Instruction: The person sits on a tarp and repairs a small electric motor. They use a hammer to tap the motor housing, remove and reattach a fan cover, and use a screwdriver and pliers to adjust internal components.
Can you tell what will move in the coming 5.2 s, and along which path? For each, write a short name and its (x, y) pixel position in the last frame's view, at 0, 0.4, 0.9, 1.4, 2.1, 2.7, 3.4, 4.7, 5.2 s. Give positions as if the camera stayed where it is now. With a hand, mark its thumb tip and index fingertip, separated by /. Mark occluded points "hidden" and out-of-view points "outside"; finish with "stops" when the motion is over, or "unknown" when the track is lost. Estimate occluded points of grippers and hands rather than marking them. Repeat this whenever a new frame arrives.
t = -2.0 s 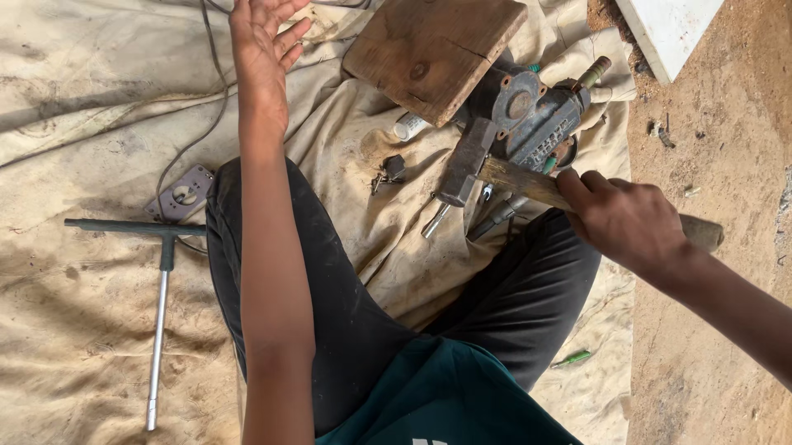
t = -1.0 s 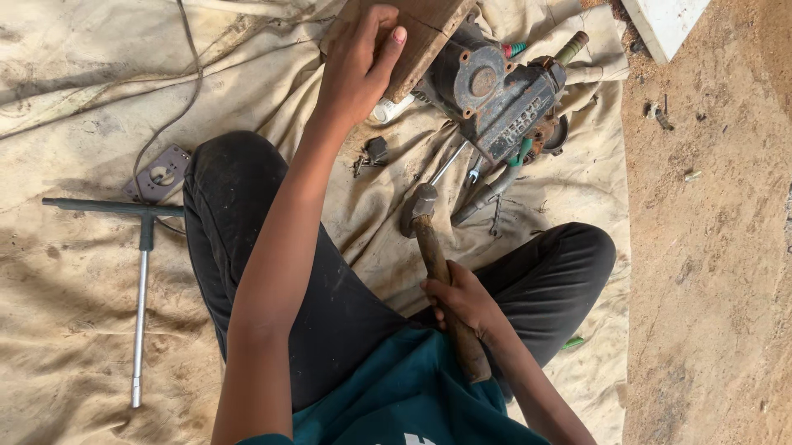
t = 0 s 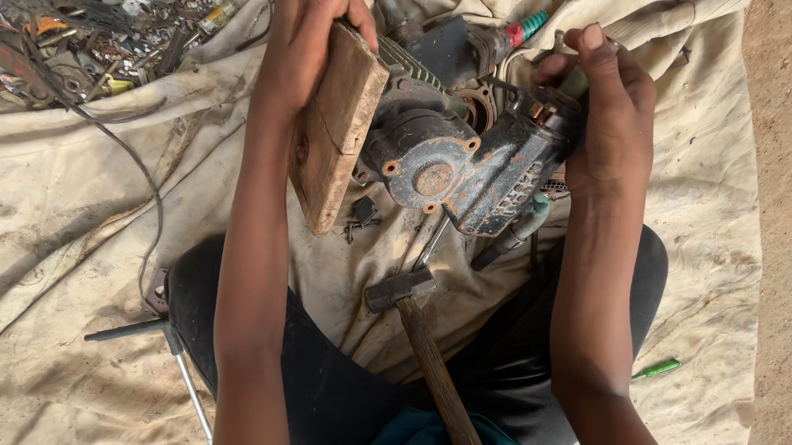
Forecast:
green pump motor on wooden base: (415, 130) (407, 163) (352, 197) (307, 237) (385, 164) (284, 170) (162, 200) (425, 206) (404, 226)
left hand: outside/(367, 34) (328, 57)/(349, 93) (238, 127)/(252, 95) (131, 277)/(185, 160) (322, 193)/(262, 136) (189, 193)/(230, 161) (257, 187)/(273, 170) (281, 199)/(310, 194) (232, 212)/(272, 243)
right hand: (581, 54)/(562, 63) (596, 67)/(571, 104) (500, 199)/(490, 228) (468, 245)/(464, 268) (553, 233)/(512, 214) (465, 292)/(490, 273) outside unknown

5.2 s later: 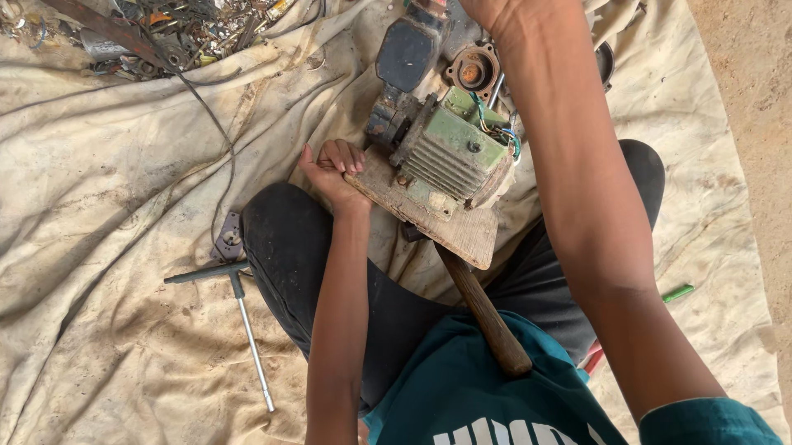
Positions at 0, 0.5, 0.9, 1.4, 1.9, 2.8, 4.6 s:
wooden-handled hammer: (478, 300) (478, 300) (478, 300) (501, 280) (647, 314) (589, 107) (639, 86)
green pump motor on wooden base: (443, 148) (436, 152) (435, 148) (462, 120) (469, 119) (468, 125) (472, 118)
left hand: (304, 147)/(337, 170) (324, 190)/(351, 208) (324, 188)/(346, 186) (358, 168)/(373, 147) (372, 170)/(394, 131) (387, 186)/(402, 149) (400, 181)/(410, 149)

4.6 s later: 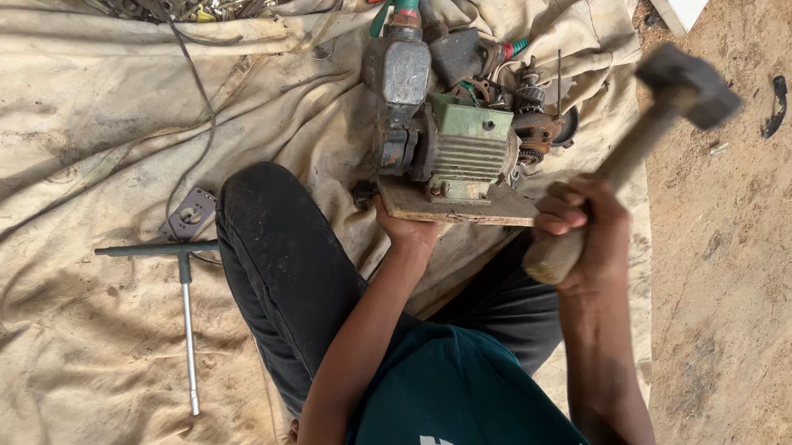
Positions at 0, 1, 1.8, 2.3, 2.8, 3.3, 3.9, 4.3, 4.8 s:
wooden-handled hammer: (625, 155) outside (676, 316) (583, 365) (591, 356) (591, 356) outside (568, 187) (659, 227)
green pump motor on wooden base: (458, 146) (446, 130) (436, 130) (412, 127) (415, 135) (366, 153) (368, 178) (369, 193) (373, 188)
left hand: (380, 191)/(394, 162) (382, 174)/(391, 147) (359, 194)/(358, 184) (508, 191)/(509, 166) (448, 213)/(457, 190) (436, 224)/(443, 183) (426, 243)/(419, 249) (432, 279)/(428, 264) (429, 308)/(457, 249)
right hand: (582, 174)/(592, 179) outside (679, 334)/(673, 335) (588, 373)/(581, 374) (608, 350)/(583, 335) (603, 344)/(582, 338) (730, 238)/(776, 222) (532, 197)/(542, 195) (553, 212)/(560, 201)

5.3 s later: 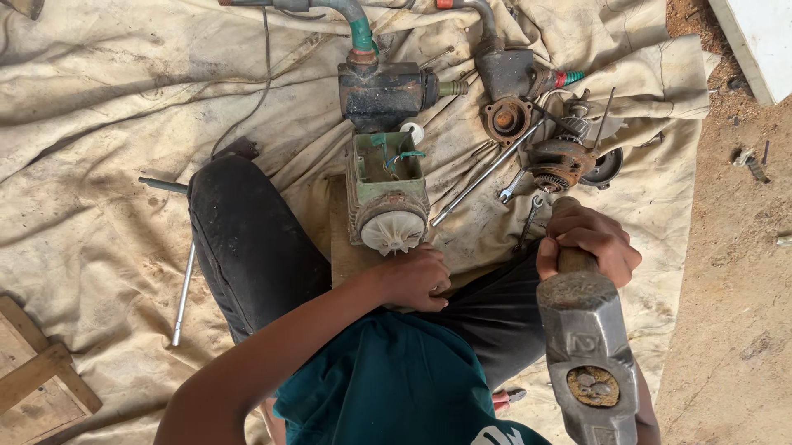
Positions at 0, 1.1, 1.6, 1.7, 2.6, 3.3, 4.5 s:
wooden-handled hammer: (582, 309) (628, 271) (720, 224) (678, 274) (457, 101) (445, 124) hidden
green pump motor on wooden base: (386, 183) (393, 191) (394, 195) (399, 193) (396, 170) (394, 168) (405, 162)
left hand: (439, 305)/(423, 295) (439, 303)/(433, 297) (440, 298)/(434, 296) (441, 299)/(435, 297) (462, 279)/(447, 271) (455, 278)/(447, 273) (466, 277)/(459, 269)
right hand: (541, 232)/(564, 236) (557, 205)/(579, 202) (631, 178)/(671, 171) (590, 205)/(617, 200) (479, 152)/(489, 126) (472, 177)/(476, 164) (654, 164)/(661, 155)

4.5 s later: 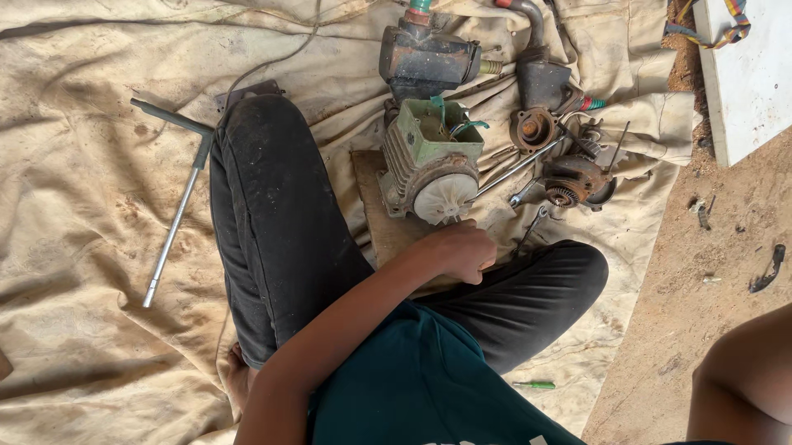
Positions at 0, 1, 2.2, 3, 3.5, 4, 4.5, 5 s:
green pump motor on wooden base: (429, 151) (420, 164) (465, 52) (408, 81) (405, 77) stops
small black motor part: hidden hidden (411, 180) (411, 180) (449, 137) (477, 140) (515, 99) (562, 51)
left hand: (469, 276)/(466, 267) (449, 277)/(450, 269) (492, 148)/(443, 142) (402, 178)/(367, 153) (397, 181)/(378, 140) (405, 183)/(387, 141) (411, 187)/(391, 142) (413, 185)/(399, 141)
right hand: (717, 193)/(724, 186) (496, 190)/(475, 191) (478, 180)/(447, 173) (424, 171)/(425, 152) (429, 163)/(437, 141) (443, 155)/(447, 138) (503, 119)/(499, 117) (412, 179)/(404, 167)

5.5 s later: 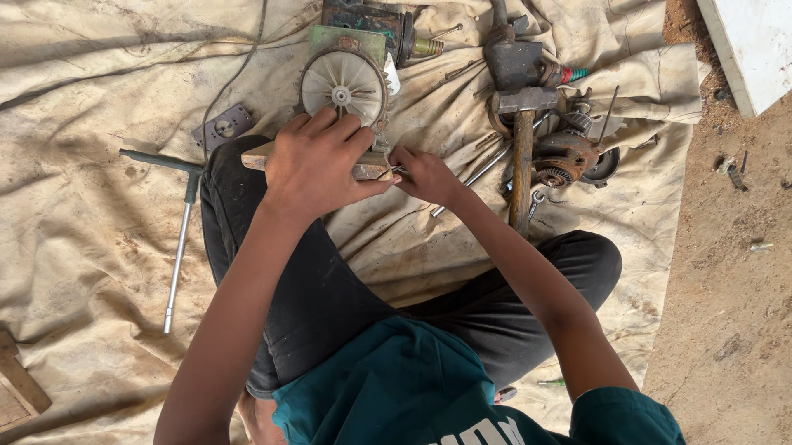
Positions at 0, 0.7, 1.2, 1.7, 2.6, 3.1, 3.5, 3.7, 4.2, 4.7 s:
green pump motor on wooden base: (346, 78) (349, 79) (345, 82) (346, 82) (343, 81) (339, 92) (333, 96) (332, 102) (322, 110) (331, 103)
bunch of small dark screws: (400, 172) (411, 154) (416, 173) (421, 192) hidden hidden hidden hidden hidden hidden
left hand: (386, 185)/(361, 141) (393, 188)/(367, 139) (387, 186)/(359, 144) (384, 185)/(355, 146) (342, 195)/(349, 157) (322, 202)/(341, 164) (316, 205)/(335, 168) (325, 193)/(336, 168) (317, 206)/(320, 176) (328, 199)/(328, 171)
right hand: (395, 180)/(397, 159) (398, 157)/(403, 154) (385, 181)/(385, 164) (419, 186)/(418, 185) (500, 304)/(517, 295) (517, 307)/(560, 298) (525, 304)/(562, 296) (522, 302)/(563, 297) (528, 295)/(563, 294) (525, 306)/(554, 303)

